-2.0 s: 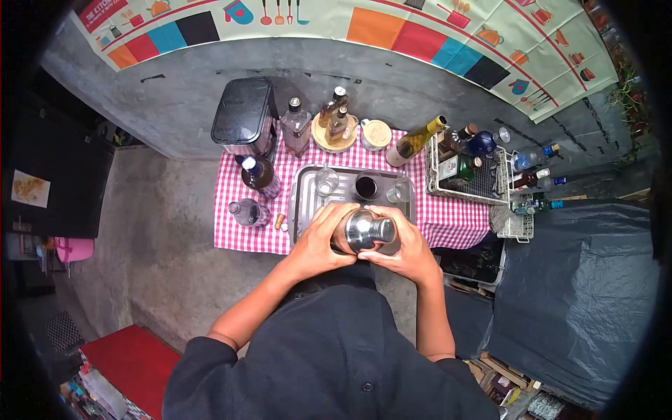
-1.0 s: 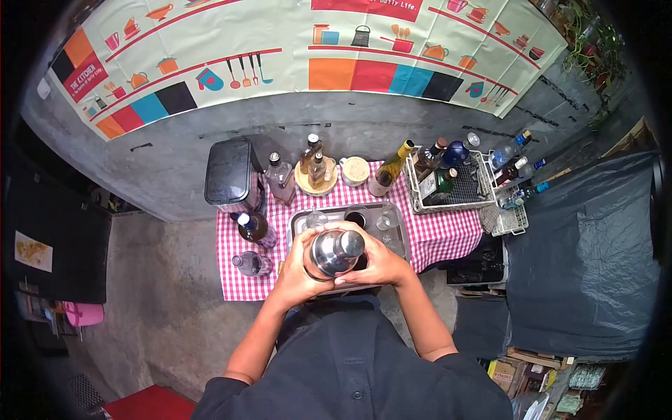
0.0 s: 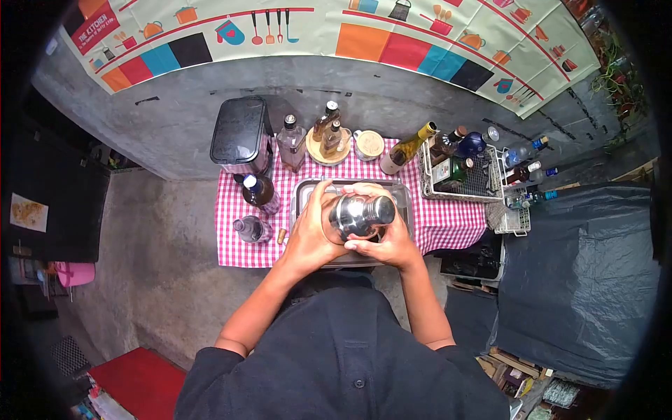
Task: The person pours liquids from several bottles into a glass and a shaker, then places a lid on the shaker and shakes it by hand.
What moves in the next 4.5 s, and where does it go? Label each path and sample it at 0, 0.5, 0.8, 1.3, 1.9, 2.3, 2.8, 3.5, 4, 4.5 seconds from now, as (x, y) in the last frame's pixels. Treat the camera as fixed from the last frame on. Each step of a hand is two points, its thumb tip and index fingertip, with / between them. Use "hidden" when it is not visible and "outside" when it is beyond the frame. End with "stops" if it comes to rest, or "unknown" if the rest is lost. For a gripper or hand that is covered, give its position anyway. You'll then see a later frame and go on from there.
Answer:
steel cocktail shaker: (354, 217) (354, 237) (357, 225) (365, 229) (357, 213) (359, 203) (397, 215) (455, 183) (453, 188) (442, 198)
small steel shaker cap: (382, 210) (375, 233) (377, 220) (386, 222) (386, 203) (383, 191) (420, 206) (464, 165) (467, 167) (460, 174)
left hand: (355, 248)/(330, 180) (350, 270)/(346, 191) (356, 258)/(341, 196) (356, 261)/(353, 187) (357, 246)/(346, 200) (364, 234)/(347, 193) (391, 248)/(386, 200) (456, 219)/(444, 186) (460, 216)/(432, 200) (443, 232)/(426, 201)
right hand: (347, 246)/(355, 191) (350, 269)/(343, 212) (346, 252)/(350, 204) (362, 264)/(360, 193) (352, 239)/(356, 187) (354, 223)/(363, 175) (402, 240)/(398, 189) (453, 210)/(471, 155) (468, 183)/(461, 163) (454, 196)/(456, 170)

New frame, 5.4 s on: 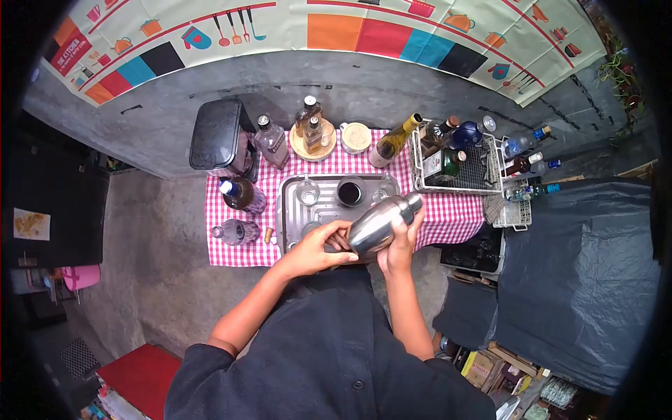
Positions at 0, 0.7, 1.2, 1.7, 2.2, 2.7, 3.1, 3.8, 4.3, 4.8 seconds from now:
steel cocktail shaker: (379, 225) (370, 238) (417, 224) (413, 227) (378, 227) (363, 230) (391, 227) (419, 231) (426, 250) (426, 243)
small steel shaker cap: (412, 202) (385, 227) (443, 207) (430, 212) (408, 207) (391, 215) (419, 210) (438, 212) (429, 241) (446, 223)
left hand: (354, 262)/(355, 229) (354, 269)/(359, 230) (402, 253)/(397, 228) (405, 260)/(395, 227) (359, 253)/(358, 226) (339, 264)/(341, 225) (376, 258)/(367, 225) (423, 263)/(402, 236) (420, 268)/(416, 234) (433, 270)/(410, 241)
right hand: (395, 219)/(412, 198) (355, 254)/(396, 220) (432, 215)/(434, 203) (406, 242)/(432, 207) (392, 218)/(402, 200) (351, 240)/(393, 208) (401, 220)/(413, 205) (430, 218)/(428, 206) (418, 267)/(452, 236) (437, 228)/(436, 214)

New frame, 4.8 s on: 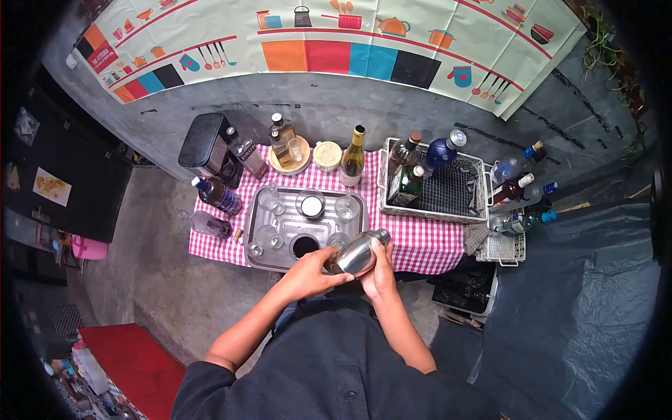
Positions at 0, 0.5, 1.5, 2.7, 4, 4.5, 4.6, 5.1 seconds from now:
steel cocktail shaker: (356, 255) (347, 258) (352, 251) (310, 239) (224, 234) (257, 228) (262, 227) (304, 225)
small steel shaker cap: (381, 237) (356, 247) (373, 236) (331, 222) (229, 228) (278, 214) (288, 214) (323, 215)
left hand: (350, 282)/(336, 250) (342, 285)/(346, 254) (338, 282)/(340, 251) (292, 263)/(293, 238) (229, 255)/(240, 226) (233, 254)/(239, 225) (239, 255)/(245, 226) (285, 259)/(293, 226)
right hand: (371, 242)/(380, 230) (331, 273)/(359, 241) (341, 262)/(375, 229) (331, 227)/(338, 219) (209, 245)/(207, 214) (272, 216)/(293, 209) (270, 217)/(299, 208) (283, 235)/(320, 208)

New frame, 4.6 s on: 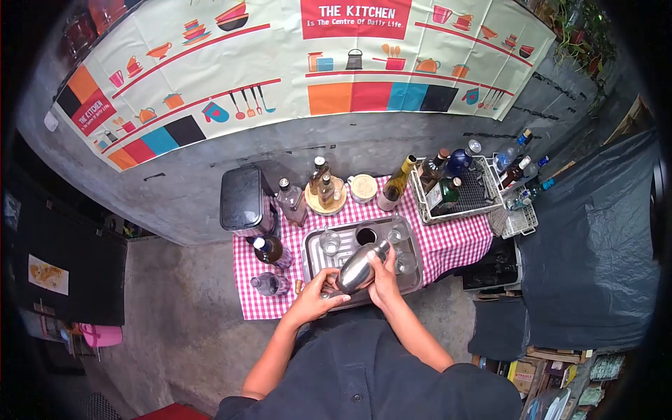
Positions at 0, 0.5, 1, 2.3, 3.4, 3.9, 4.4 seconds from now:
steel cocktail shaker: (359, 267) (403, 252) (427, 249) (385, 267) (346, 276) stops
small steel shaker cap: (382, 248) (416, 239) (447, 229) (386, 258) (370, 256) (363, 258) (370, 255)
left hand: (348, 300)/(340, 272) (392, 287)/(385, 257) (424, 275)/(410, 251) (390, 288)/(384, 257) (338, 308)/(336, 273) (332, 302)/(329, 273) (336, 294)/(331, 268)
right hand: (368, 255)/(382, 240) (393, 266)/(419, 233) (432, 242)/(442, 227) (377, 284)/(394, 249) (346, 277)/(371, 251) (333, 280)/(364, 250) (363, 262)/(366, 253)

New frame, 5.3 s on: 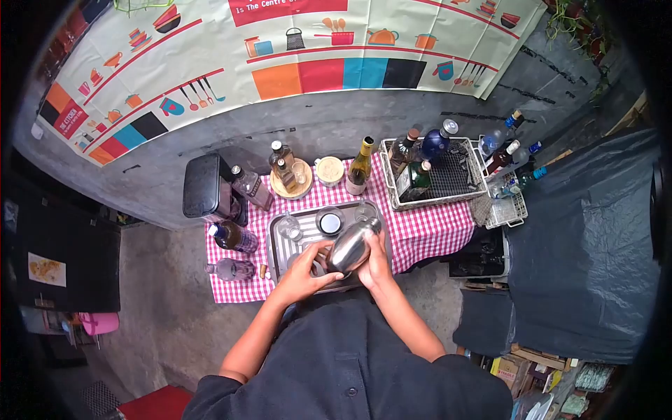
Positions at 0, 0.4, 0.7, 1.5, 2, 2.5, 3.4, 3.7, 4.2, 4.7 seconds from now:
steel cocktail shaker: (351, 247) (367, 240) (360, 242) (318, 261) (307, 261) (261, 272) (319, 269) (361, 239) (357, 252) (352, 240)
small steel shaker cap: (373, 226) (387, 219) (373, 226) (324, 251) (322, 246) (264, 266) (319, 263) (381, 218) (360, 241) (366, 219)
left hand: (341, 278)/(332, 244) (358, 272)/(345, 239) (349, 278)/(340, 243) (309, 284)/(307, 251) (299, 272)/(292, 260) (257, 247)/(275, 247) (308, 246)/(326, 247) (339, 246)/(345, 238) (336, 238)/(355, 236) (333, 250)/(337, 240)
right hand: (367, 232)/(368, 222) (371, 237)/(392, 211) (350, 260)/(372, 221) (303, 275)/(325, 240) (318, 247)/(324, 240) (253, 287)/(249, 258) (310, 287)/(320, 253) (372, 227)/(379, 215) (350, 269)/(366, 226) (368, 221)/(364, 217)

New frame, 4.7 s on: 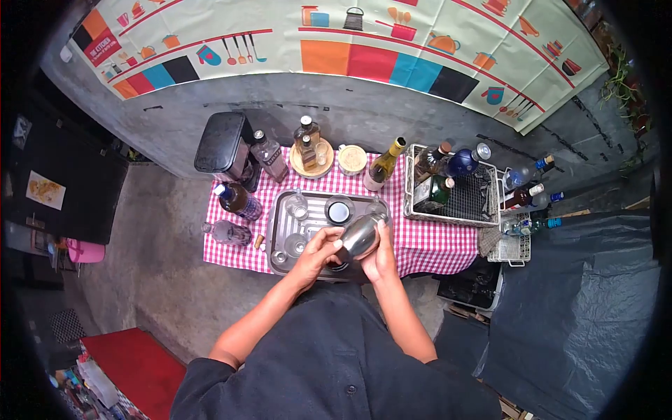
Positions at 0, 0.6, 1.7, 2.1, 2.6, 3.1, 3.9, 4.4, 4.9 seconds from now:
steel cocktail shaker: (358, 237) (286, 245) (339, 241) (371, 244) (383, 252) (350, 261) (292, 250) (283, 250) (363, 245)
small steel shaker cap: (378, 219) (298, 235) (366, 225) (399, 231) (385, 240) (375, 257) (310, 235) (295, 231) (408, 232)
left hand: (337, 243)/(343, 233) (272, 228)/(290, 229) (310, 231)/(323, 236) (358, 256)/(358, 243) (383, 278)/(380, 234) (347, 281)/(334, 239) (298, 282)/(300, 219) (274, 284)/(298, 221) (366, 278)/(367, 218)
right hand: (379, 222)/(376, 217) (270, 262)/(298, 220) (343, 234)/(369, 218) (387, 236)/(397, 225) (381, 275)/(397, 231) (361, 273)/(367, 243) (290, 247)/(308, 225) (279, 243)/(292, 220) (401, 246)/(404, 215)

